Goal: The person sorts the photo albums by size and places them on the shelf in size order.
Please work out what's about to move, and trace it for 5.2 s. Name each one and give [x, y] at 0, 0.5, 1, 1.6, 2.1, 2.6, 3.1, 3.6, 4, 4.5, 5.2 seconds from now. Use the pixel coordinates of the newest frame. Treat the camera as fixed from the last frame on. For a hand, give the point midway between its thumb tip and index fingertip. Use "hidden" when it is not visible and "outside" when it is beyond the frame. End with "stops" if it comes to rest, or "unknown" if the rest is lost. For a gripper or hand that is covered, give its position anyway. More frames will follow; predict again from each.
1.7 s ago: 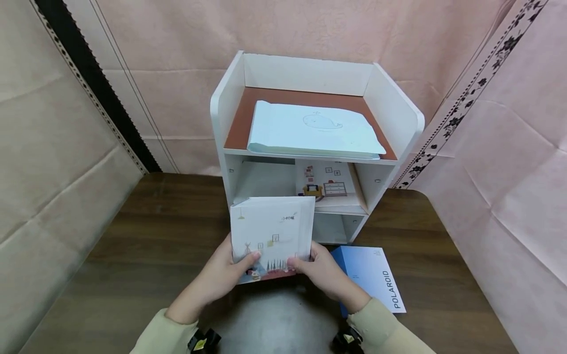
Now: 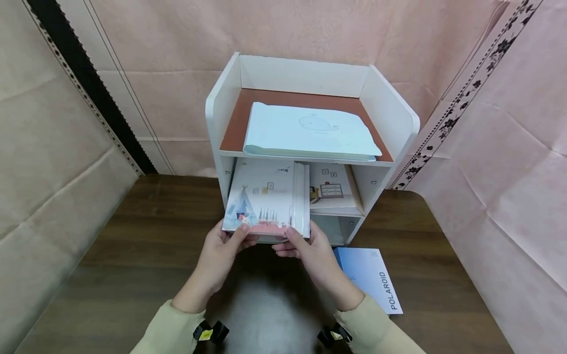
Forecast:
stack of white photo albums with teepee cover: [268, 197] [268, 188] [272, 186] [268, 183] stops
left hand: [245, 221] [247, 205] [250, 203] [242, 205] [242, 209] [244, 214] [257, 228] [280, 248] [296, 262] [311, 276] [330, 287]
right hand: [284, 224] [284, 211] [287, 210] [282, 206] [280, 206] [281, 206] [293, 228] [324, 241] [344, 250] [373, 263] [389, 268]

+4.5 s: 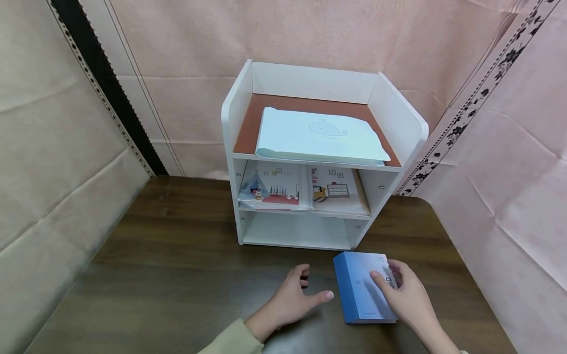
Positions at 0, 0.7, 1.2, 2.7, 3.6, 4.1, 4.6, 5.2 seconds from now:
blue Polaroid photo album: [368, 287] [368, 287] [370, 287] [360, 284] [338, 275] [327, 257] [331, 244] [330, 236]
left hand: [317, 278] [337, 289] [346, 297] [336, 291] [316, 273] [307, 256] stops
right hand: [379, 267] [396, 273] [387, 280] [370, 276] [348, 277] [340, 278] [343, 259] [342, 253]

